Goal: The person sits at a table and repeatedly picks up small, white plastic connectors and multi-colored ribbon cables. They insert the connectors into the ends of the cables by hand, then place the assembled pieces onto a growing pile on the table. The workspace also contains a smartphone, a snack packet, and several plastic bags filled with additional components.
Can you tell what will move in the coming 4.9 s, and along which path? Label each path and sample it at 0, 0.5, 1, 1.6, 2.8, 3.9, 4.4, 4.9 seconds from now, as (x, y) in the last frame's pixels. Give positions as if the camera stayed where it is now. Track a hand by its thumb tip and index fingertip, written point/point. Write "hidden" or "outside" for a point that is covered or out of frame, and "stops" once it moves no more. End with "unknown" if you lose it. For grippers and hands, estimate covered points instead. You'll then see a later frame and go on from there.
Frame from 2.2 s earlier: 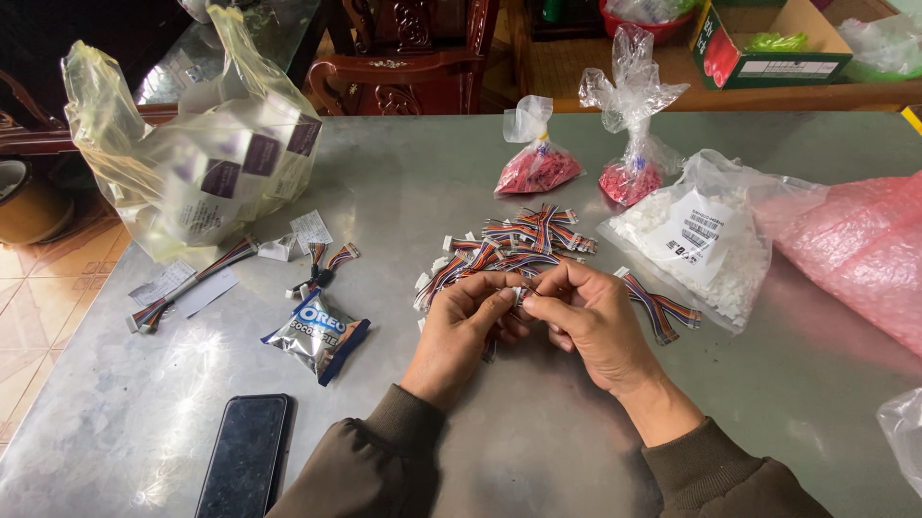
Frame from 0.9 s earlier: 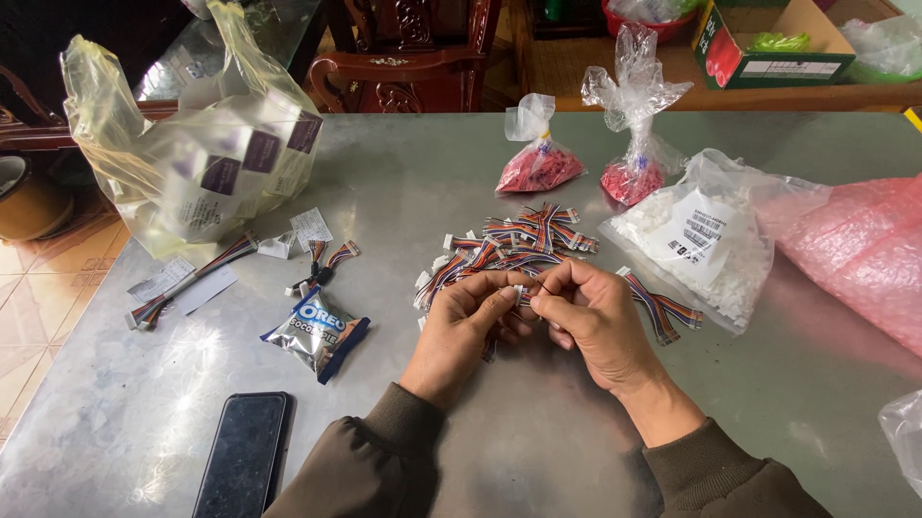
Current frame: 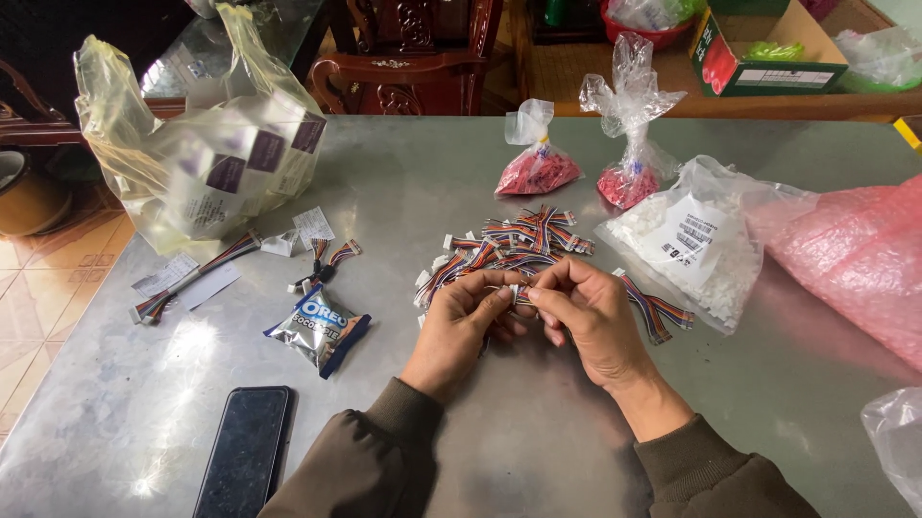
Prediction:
ribbon cable with white connector: (521, 295) (523, 298) (519, 299) (538, 291) hidden (636, 337) stops
multi-colored ribbon cable: hidden hidden hidden hidden hidden (495, 309) (501, 316) (530, 300)
left hand: (510, 290)/(524, 279) (511, 291)/(526, 279) (510, 293)/(525, 282) (494, 270)/(499, 250) (425, 248)/(483, 258) (445, 252)/(475, 283) (448, 252)/(481, 282) (456, 256)/(478, 269)
right hand: (530, 296)/(539, 297) (531, 306)/(541, 306) (527, 306)/(535, 304) (548, 292)/(553, 292) (515, 300)/(511, 277) (520, 314)/(510, 302) (520, 319)/(517, 310) (525, 287)/(537, 277)

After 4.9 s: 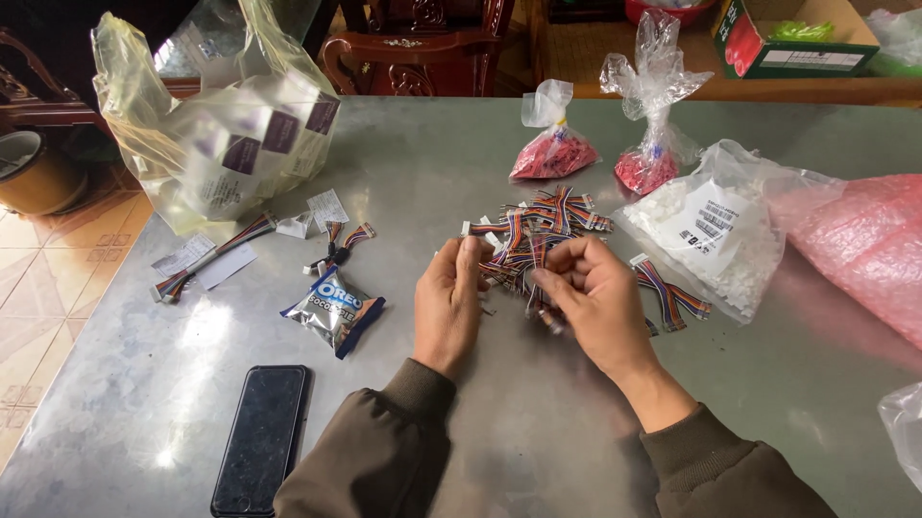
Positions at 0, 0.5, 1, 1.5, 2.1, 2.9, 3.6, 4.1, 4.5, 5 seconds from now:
multi-colored ribbon cable: (543, 285) (533, 279) (520, 261) (543, 263) (563, 259) (546, 260) (543, 267) (540, 271) (542, 266) (548, 265)
small white plastic connector: hidden hidden hidden hidden hidden (507, 261) (515, 266) (514, 269) (516, 267) (528, 273)
left hand: (470, 240)/(492, 253) (523, 292)/(530, 280) (509, 270)/(515, 268) (531, 296)/(536, 293) (495, 314)/(491, 301) (503, 260)/(515, 248) (512, 263)/(520, 252) (511, 270)/(519, 258) (513, 269)/(525, 254) (523, 272)/(526, 263)
right hand: (539, 272)/(551, 262) (533, 269)/(548, 258) (537, 271)/(536, 260) (540, 260)/(537, 264) (552, 261)/(555, 262) (541, 267)/(544, 262) (535, 274)/(537, 270) (527, 281)/(529, 277) (534, 278)/(537, 277) (538, 275)/(544, 274)

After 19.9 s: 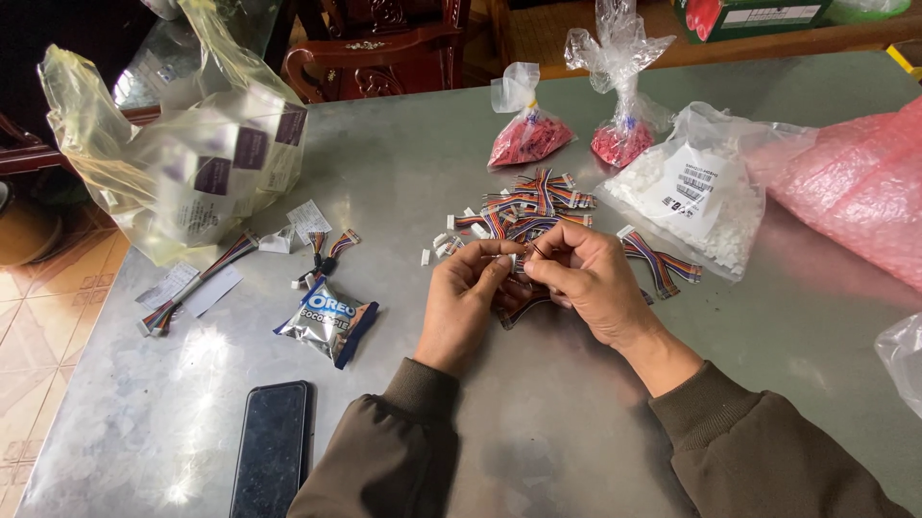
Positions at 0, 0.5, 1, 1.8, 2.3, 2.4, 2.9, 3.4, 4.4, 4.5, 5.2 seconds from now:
multi-colored ribbon cable: (530, 260) (528, 260) (530, 259) (531, 265) (531, 265) (530, 264) (530, 267) (531, 267) (528, 265) (528, 266) (625, 276)
small white plastic connector: (514, 262) (513, 262) (514, 261) (517, 263) (516, 264) (515, 264) (515, 266) (517, 266) (516, 262) (517, 264) (601, 244)
left hand: (509, 260)/(521, 250) (509, 260)/(521, 250) (511, 261)/(521, 252) (512, 261)/(524, 252) (511, 263)/(522, 253) (512, 263)/(524, 255) (511, 263)/(525, 254) (514, 264)/(526, 254) (508, 265)/(524, 254) (509, 266)/(525, 254) (483, 248)/(467, 294)
right hand: (527, 269)/(536, 267) (525, 272)/(537, 269) (528, 264)/(537, 264) (530, 269)/(542, 267) (529, 273)/(541, 270) (528, 270)/(540, 270) (531, 261)/(539, 259) (533, 273)/(541, 269) (528, 268)/(534, 267) (528, 268)/(534, 267) (635, 242)/(645, 237)

